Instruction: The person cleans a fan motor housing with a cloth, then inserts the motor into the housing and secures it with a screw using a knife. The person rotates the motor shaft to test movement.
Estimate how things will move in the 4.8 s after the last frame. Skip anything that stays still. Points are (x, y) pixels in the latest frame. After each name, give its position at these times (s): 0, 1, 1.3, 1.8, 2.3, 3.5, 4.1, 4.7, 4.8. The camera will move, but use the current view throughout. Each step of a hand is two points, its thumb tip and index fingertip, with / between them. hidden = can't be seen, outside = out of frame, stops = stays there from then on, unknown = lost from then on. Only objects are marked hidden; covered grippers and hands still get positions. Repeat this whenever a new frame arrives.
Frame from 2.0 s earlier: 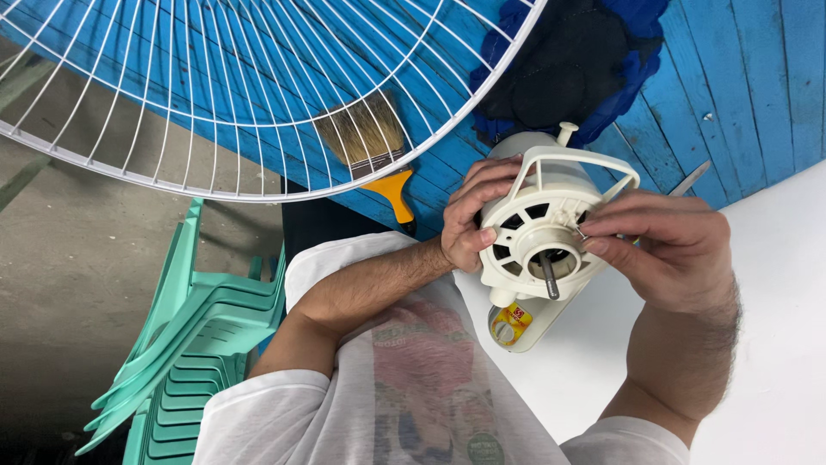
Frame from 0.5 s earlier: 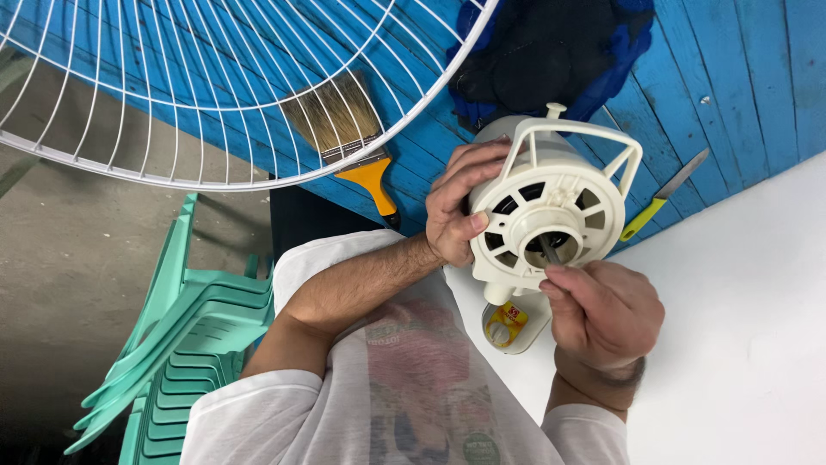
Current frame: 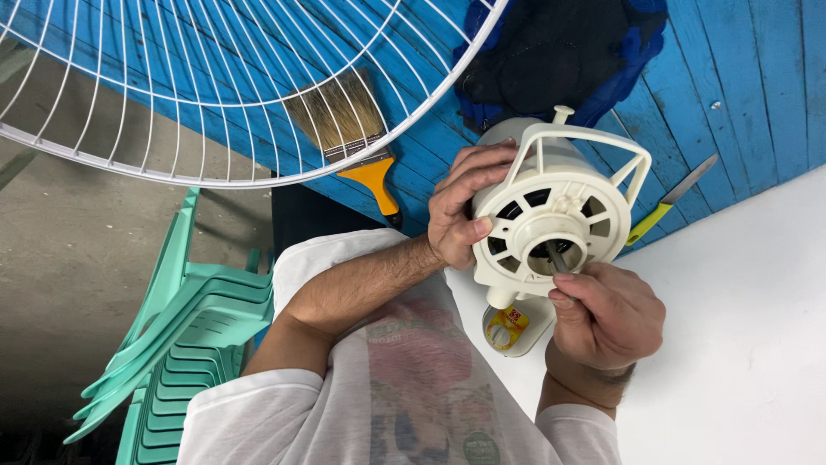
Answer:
cream fan motor housing: (552, 222) (550, 222) (547, 223) (547, 220) (542, 221) (540, 223) (531, 220) (526, 218) (521, 220)
left hand: (485, 220)/(517, 170) (510, 247)/(513, 209) (497, 232)/(507, 211) (523, 258)/(507, 209) (544, 257)/(501, 202) (546, 264)/(502, 204) (485, 230)/(507, 202) (491, 238)/(512, 186) (489, 228)/(506, 164)
right hand: (546, 283)/(560, 275) (557, 277)/(570, 269) (550, 280)/(564, 271) (558, 281)/(572, 270) (572, 290)/(566, 265) (560, 228)/(558, 204) (537, 215)/(520, 189) (533, 222)/(530, 204) (529, 221)/(524, 203)

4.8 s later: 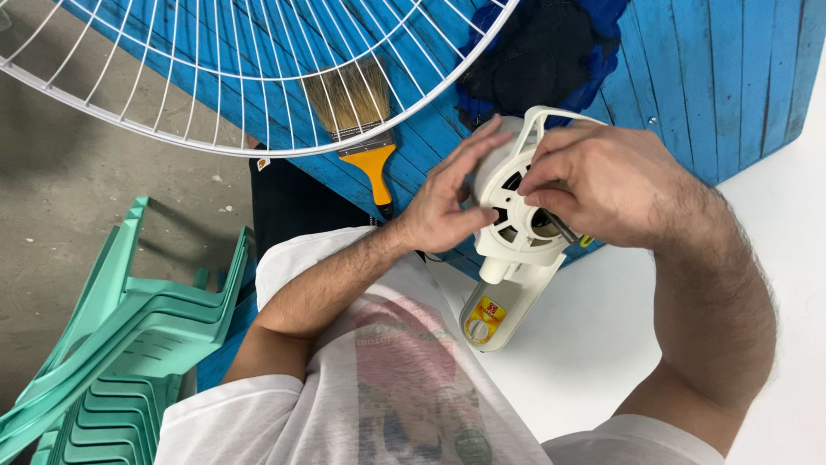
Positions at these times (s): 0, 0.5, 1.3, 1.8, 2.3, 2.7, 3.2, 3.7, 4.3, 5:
cream fan motor housing: (523, 204) (520, 203) (515, 204) (526, 202) (534, 207) (521, 200) (529, 192) stops
knife with yellow-green handle: (586, 240) (586, 240) (586, 240) (586, 240) (586, 240) (644, 262) outside (534, 416) (530, 433) (510, 432)
left hand: (492, 213)/(513, 153) (495, 176)/(501, 141) (496, 169)/(503, 136) (497, 168)/(505, 134) (482, 184)/(496, 157) (474, 172)/(491, 151) (482, 166)/(495, 147) (484, 166)/(499, 150) (485, 163)/(500, 147) (486, 161)/(500, 144)
right hand: (534, 200)/(528, 187) (530, 189)/(525, 183) (525, 191)/(523, 185) (523, 175)/(524, 155) (600, 210)/(629, 222) (626, 230)/(635, 236) (644, 348)/(620, 322) (612, 296)/(618, 294) (609, 300)/(613, 293) (582, 327)/(593, 285)

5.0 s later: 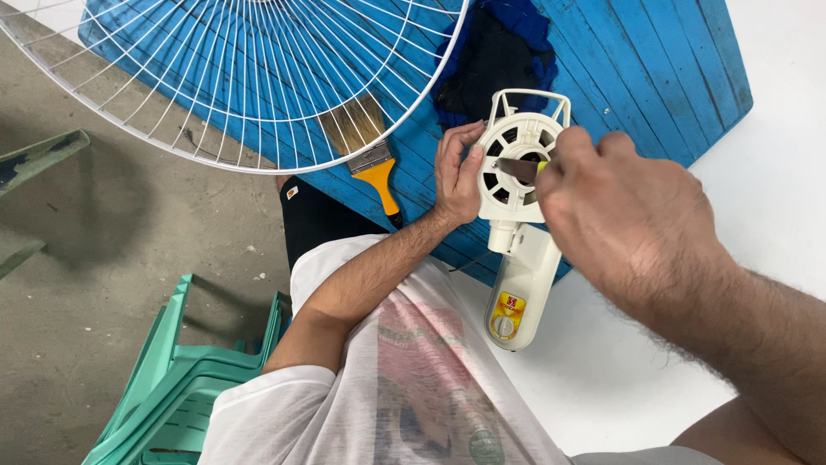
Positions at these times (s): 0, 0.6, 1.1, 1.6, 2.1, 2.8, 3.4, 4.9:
cream fan motor housing: (520, 163) (518, 163) (516, 164) (517, 164) (515, 162) (513, 163) (517, 166) (502, 180)
knife with yellow-green handle: (536, 172) (513, 171) (509, 168) (518, 179) (521, 172) (512, 174) (510, 179) (621, 191)
small metal screw: (494, 164) (497, 164) (496, 165) (495, 165) (493, 165) (494, 167) (493, 169) (481, 188)
left hand: (477, 147)/(485, 135) (478, 147)/(485, 136) (476, 147)/(485, 137) (477, 147)/(485, 136) (475, 147)/(484, 137) (476, 148)/(484, 138) (475, 151)/(482, 141) (463, 159)/(468, 140)
right hand: (595, 222)/(590, 180) (583, 217)/(589, 192) (564, 218)/(563, 187) (564, 217)/(562, 191) (580, 204)/(591, 202) (559, 216)/(562, 188) (558, 232)/(561, 216) (620, 220)/(640, 203)

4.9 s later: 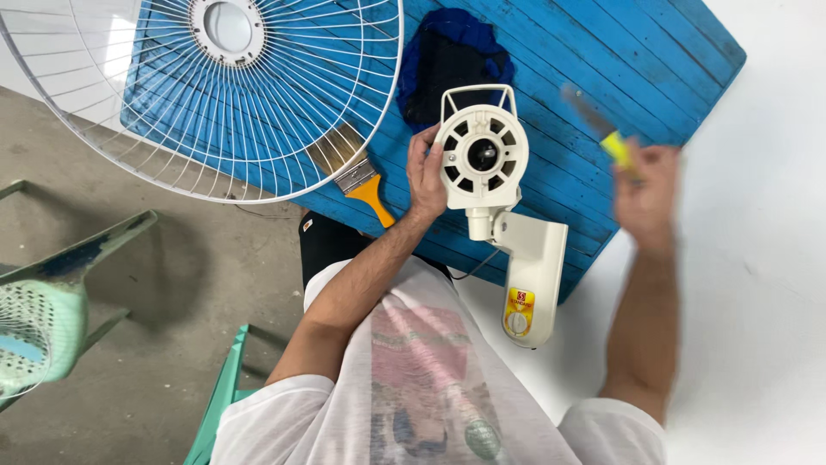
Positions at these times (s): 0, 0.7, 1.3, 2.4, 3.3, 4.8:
cream fan motor housing: (481, 154) (484, 162) (485, 148) (480, 137) (476, 141) (471, 139)
knife with yellow-green handle: (607, 133) (535, 127) stops
left hand: (438, 144)/(442, 127) (462, 174)/(447, 130) (507, 184)/(475, 115) (493, 163)/(467, 112) (495, 205)/(463, 107) (486, 209)/(455, 138)
right hand: (613, 161)/(626, 138) (567, 131)/(585, 112) (571, 128)/(570, 132) (512, 181)/(511, 184) (532, 157)/(525, 144) (491, 95)/(488, 91)

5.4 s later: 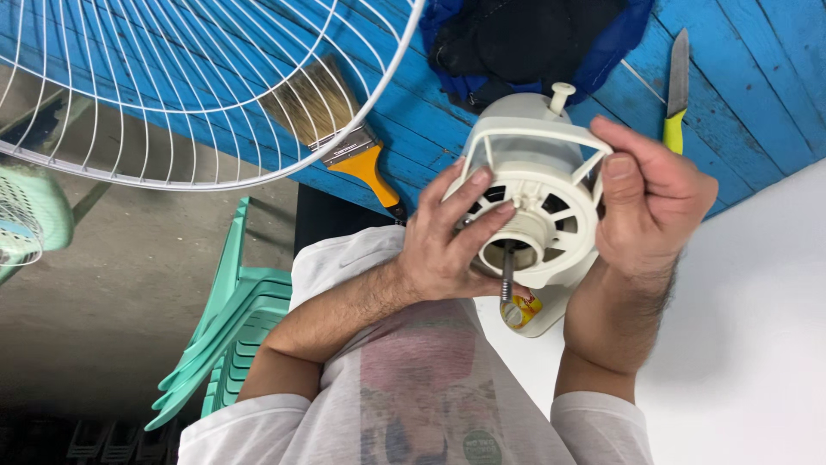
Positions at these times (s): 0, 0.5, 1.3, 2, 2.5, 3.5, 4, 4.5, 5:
cream fan motor housing: (525, 211) (520, 210) (509, 196) (511, 191) (512, 191) (514, 194) (516, 193) (511, 194) (509, 202)
small metal screw: hidden hidden (550, 252) (536, 212) (539, 212) (541, 219) (545, 207) (540, 213) (538, 213)
left hand: (524, 293)/(511, 207) (527, 295)/(510, 203) (525, 258)/(486, 179) (526, 253)/(494, 175) (528, 253)/(495, 175) (527, 254)/(499, 176) (526, 251)/(501, 177) (521, 248)/(495, 178) (523, 254)/(495, 185)
right hand: (616, 155)/(611, 132) (617, 152)/(606, 136) (550, 258)/(555, 244) (541, 227)/(540, 215) (545, 224)/(550, 218) (545, 230)/(557, 226) (552, 217)/(566, 210) (545, 224)/(556, 225) (542, 227)/(552, 224)

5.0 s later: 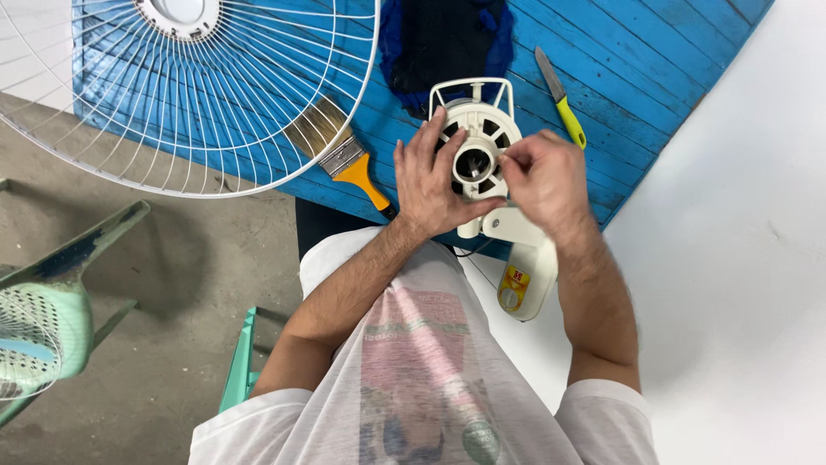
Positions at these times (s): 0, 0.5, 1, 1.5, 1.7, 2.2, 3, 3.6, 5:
knife with yellow-green handle: (560, 98) (562, 101) (602, 110) (564, 188) (552, 184) (549, 180) (542, 171) (548, 155) (513, 168)
right hand: (505, 162)/(511, 158) (549, 141)/(580, 118) (638, 132)/(637, 126) (607, 206)/(606, 199) (596, 203)/(592, 197) (590, 200)/(588, 195) (604, 215)/(593, 180) (581, 171)/(601, 141) (573, 219)/(577, 183)

